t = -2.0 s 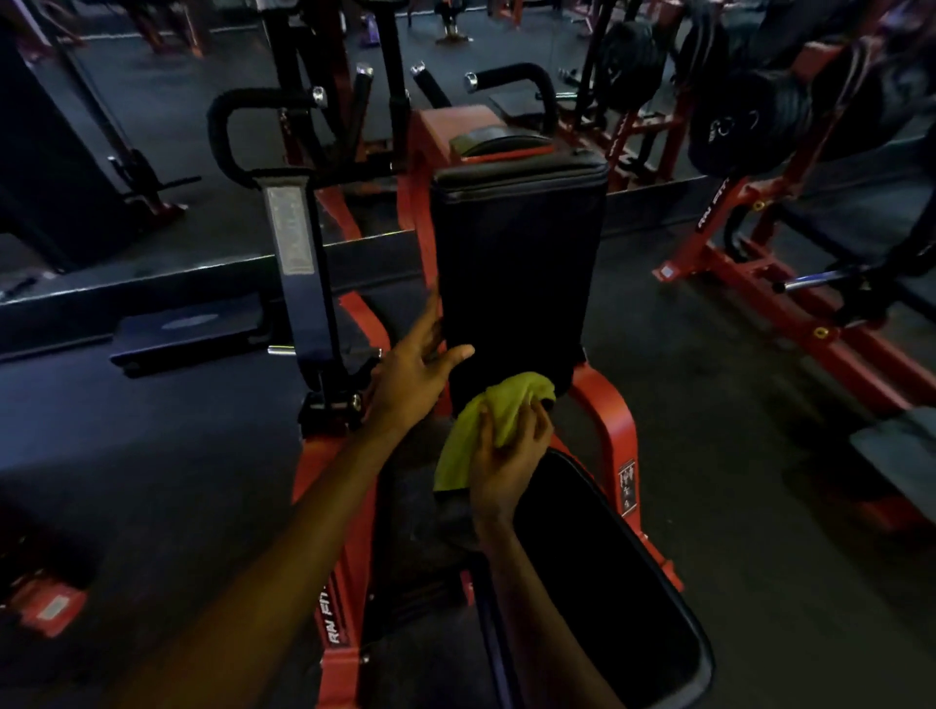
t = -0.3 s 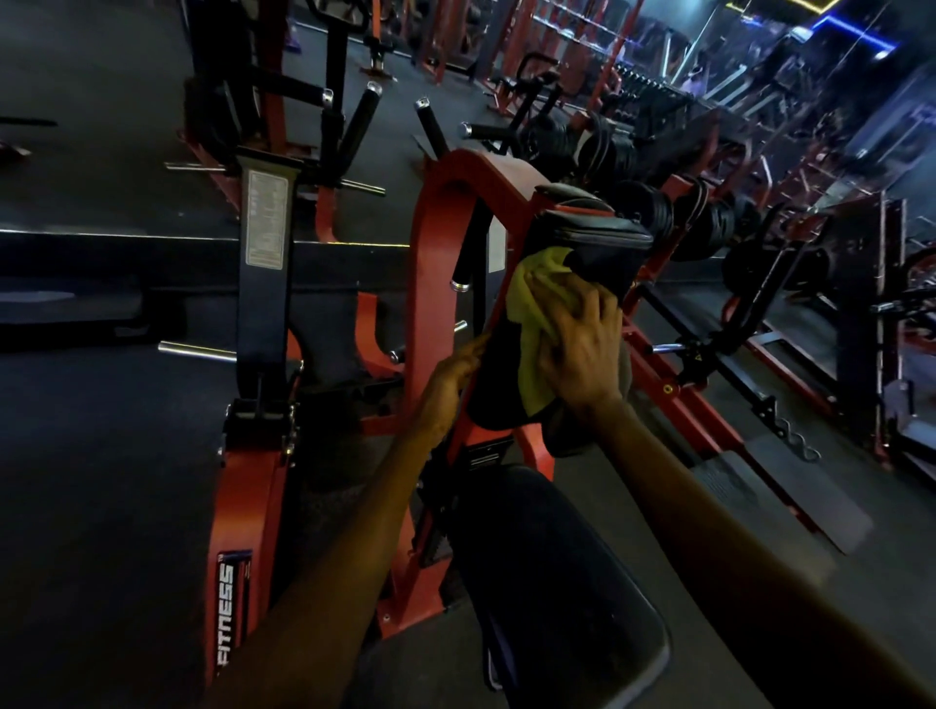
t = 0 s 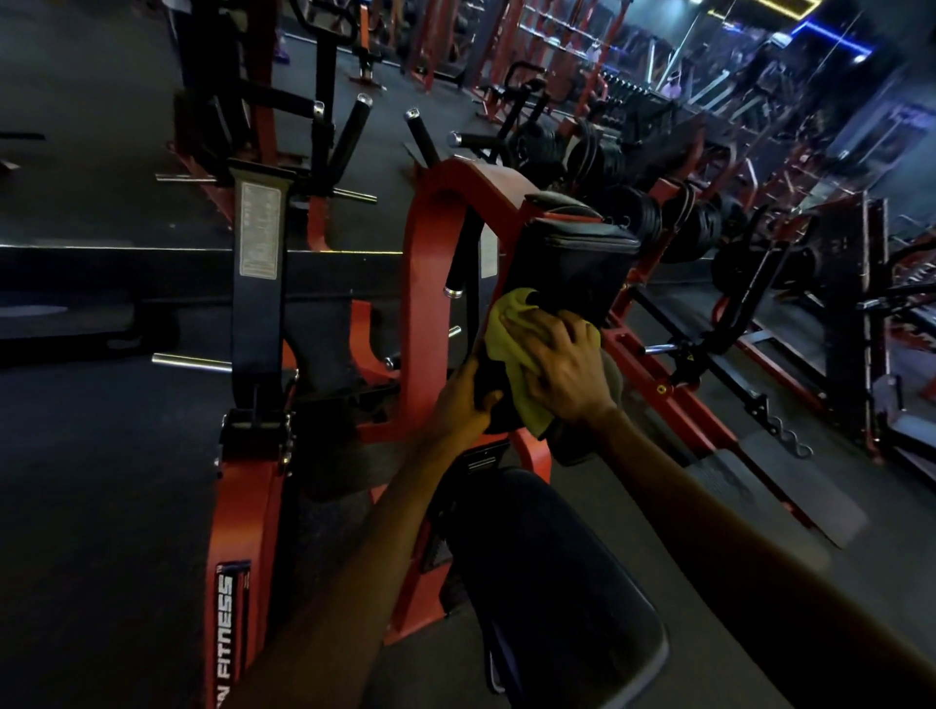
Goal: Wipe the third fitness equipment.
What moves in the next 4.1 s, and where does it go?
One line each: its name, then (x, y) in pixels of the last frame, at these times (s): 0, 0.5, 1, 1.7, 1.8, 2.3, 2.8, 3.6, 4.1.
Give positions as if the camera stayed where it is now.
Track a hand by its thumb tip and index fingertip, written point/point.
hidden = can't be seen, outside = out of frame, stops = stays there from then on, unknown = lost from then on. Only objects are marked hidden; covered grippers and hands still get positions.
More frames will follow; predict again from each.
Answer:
yellow-green and grey cleaning cloth: (529, 358) (553, 313) (587, 288) (593, 290) (603, 313) (597, 318) (577, 334) (567, 383) (540, 419)
left hand: (501, 393)/(483, 346) (507, 365)/(498, 308) (528, 319)/(513, 272) (520, 285)/(517, 257) (518, 287)/(514, 258) (532, 285)/(505, 259) (524, 290)/(497, 272) (541, 338)/(506, 277) (533, 341)/(495, 290)
right hand: (524, 364)/(518, 319) (545, 308)/(562, 255) (578, 266)/(591, 218) (577, 276)/(609, 244) (594, 294)/(625, 270) (562, 289)/(589, 255) (538, 308)/(561, 274) (551, 351)/(581, 329) (532, 402)/(566, 383)

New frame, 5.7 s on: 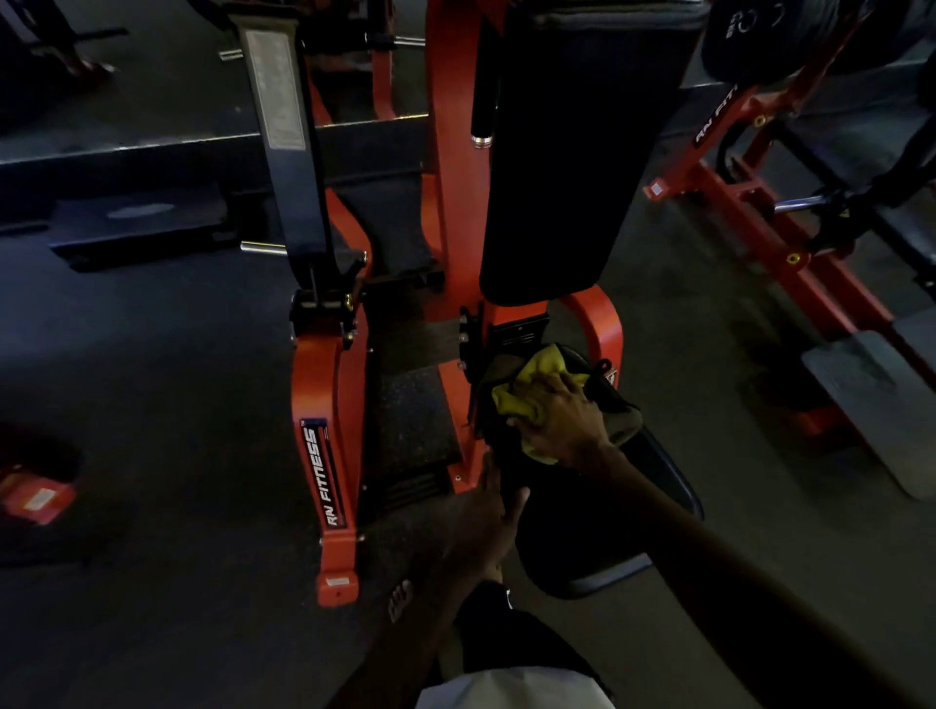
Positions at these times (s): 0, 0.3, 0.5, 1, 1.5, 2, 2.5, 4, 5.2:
yellow-green and grey cleaning cloth: hidden (526, 394) (526, 400) (565, 423) (556, 441) (520, 428) (541, 492) (627, 544) (661, 558)

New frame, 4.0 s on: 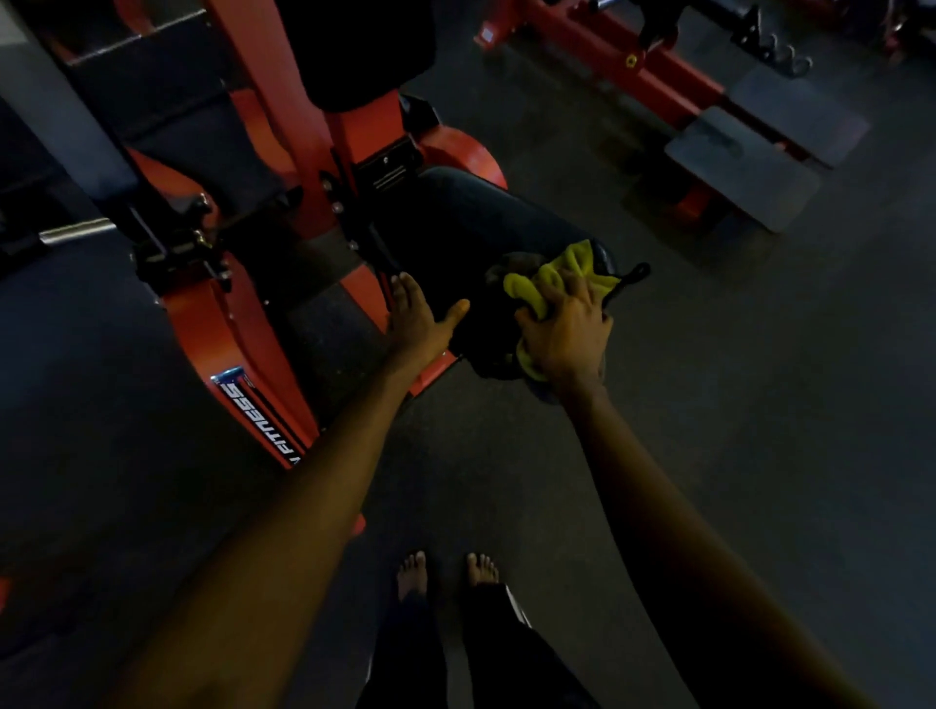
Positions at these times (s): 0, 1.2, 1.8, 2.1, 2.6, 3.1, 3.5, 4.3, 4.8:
yellow-green and grey cleaning cloth: (556, 300) (589, 300) (609, 283) (613, 278) (601, 255) (540, 222) (509, 209) (444, 195) (451, 189)
left hand: (461, 304)/(401, 279) (486, 313)/(430, 270) (521, 284)/(425, 268) (520, 290)/(462, 254) (503, 286)/(469, 258) (456, 284)/(417, 260) (450, 278)/(407, 263) (443, 267)/(408, 257) (424, 248)/(397, 237)
right hand: (519, 316)/(537, 286) (561, 293)/(573, 278) (596, 280)/(603, 266) (607, 263)/(607, 256) (572, 272)/(571, 258) (503, 248)/(511, 233) (485, 226)/(489, 217) (411, 212)/(409, 194) (418, 204)/(420, 191)

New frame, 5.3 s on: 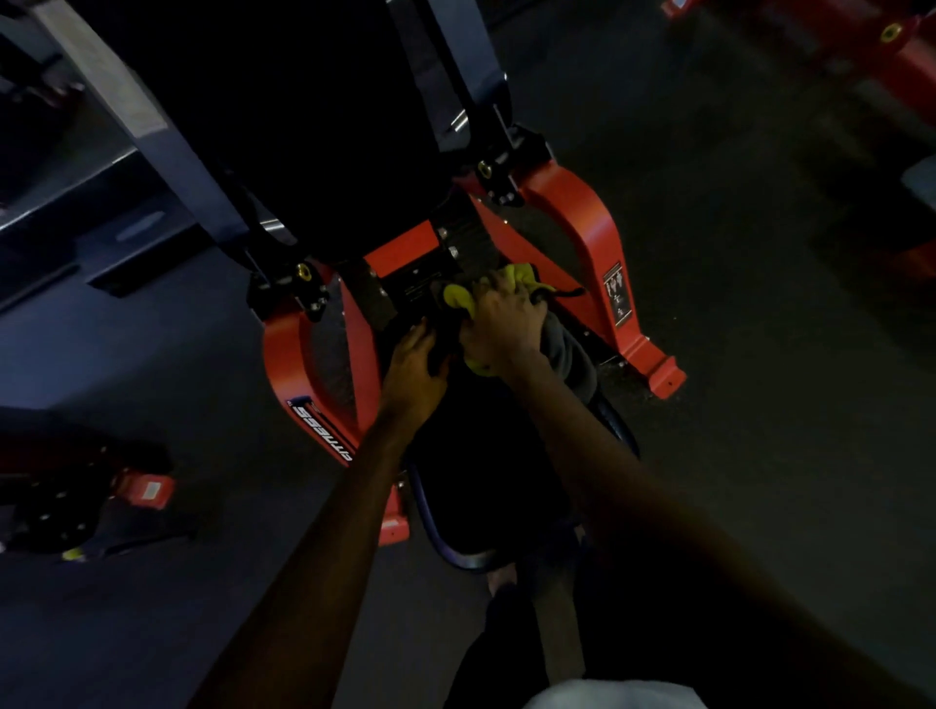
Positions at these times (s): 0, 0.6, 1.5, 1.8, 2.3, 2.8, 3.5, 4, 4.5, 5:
yellow-green and grey cleaning cloth: (505, 314) (507, 314) (575, 366) (599, 398) (607, 503) (566, 527) (472, 569) (477, 562) (441, 543) (432, 535)
left hand: (450, 357)/(439, 328) (468, 355)/(441, 320) (489, 358)/(496, 324) (528, 394)/(526, 344) (550, 419)/(553, 369) (539, 417)/(545, 376) (466, 446)/(488, 407) (441, 420)/(459, 390) (409, 415)/(439, 375) (410, 413)/(441, 374)
right hand: (468, 325)/(478, 299) (471, 309)/(485, 295) (556, 357)/(568, 355) (590, 379)/(594, 376) (625, 476)/(649, 459) (582, 516)/(606, 509) (484, 559)/(506, 563) (455, 556)/(502, 560) (432, 533)/(474, 572) (443, 544)/(460, 568)

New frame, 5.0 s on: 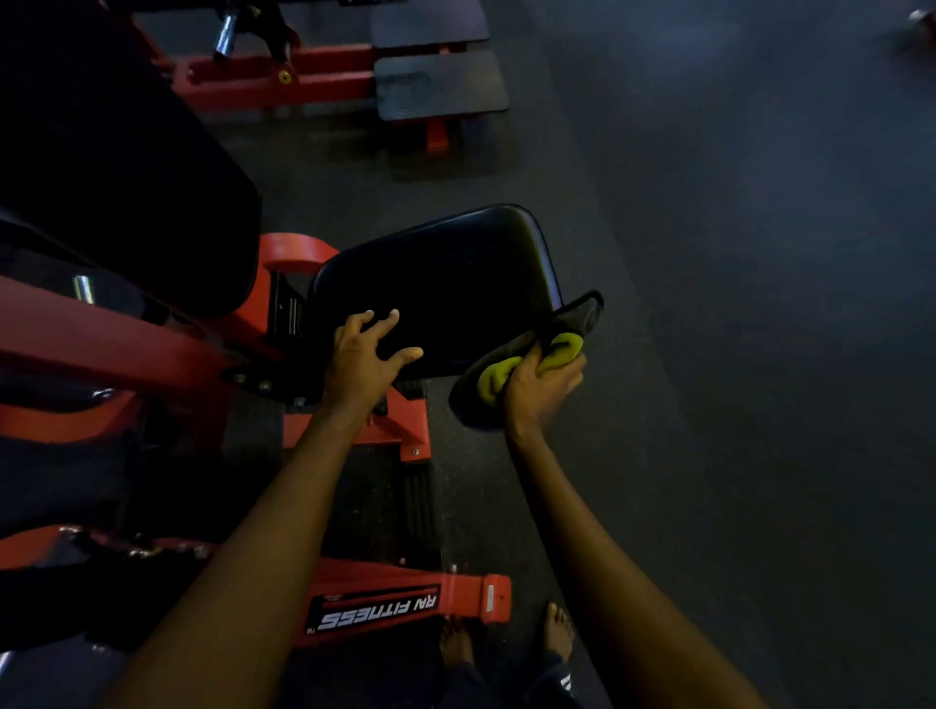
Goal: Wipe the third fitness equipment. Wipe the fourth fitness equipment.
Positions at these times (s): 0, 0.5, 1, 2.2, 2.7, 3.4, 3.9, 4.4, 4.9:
yellow-green and grey cleaning cloth: (526, 365) (573, 370) outside hidden hidden hidden hidden hidden hidden
left hand: (415, 350)/(392, 314) (425, 342)/(416, 316) (745, 289)/(754, 252) unknown
right hand: (537, 346)/(558, 349) (583, 334)/(590, 348) outside unknown

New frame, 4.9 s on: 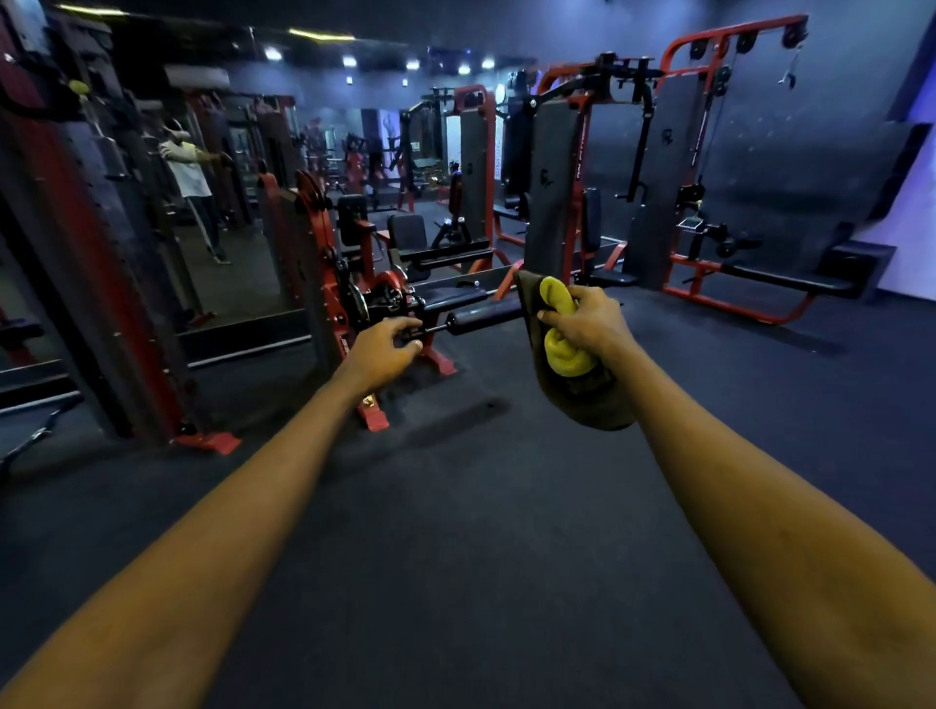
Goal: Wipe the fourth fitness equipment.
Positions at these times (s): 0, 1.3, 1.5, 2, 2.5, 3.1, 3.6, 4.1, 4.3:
yellow-green and grey cleaning cloth: (567, 348) (490, 248) (487, 246) (492, 254) (484, 278) (479, 304) (469, 310) stops
left hand: (419, 342)/(422, 321) (434, 252)/(435, 248) (438, 256)/(439, 252) (450, 270)/(450, 269) (452, 299)/(450, 302) (454, 313)/(450, 319) stops
right hand: (537, 305)/(548, 292) (481, 234)/(486, 231) (478, 235)/(484, 233) (484, 246)/(487, 247) (477, 281)/(478, 277) (476, 309)/(475, 305) (468, 313)/(467, 310) stops

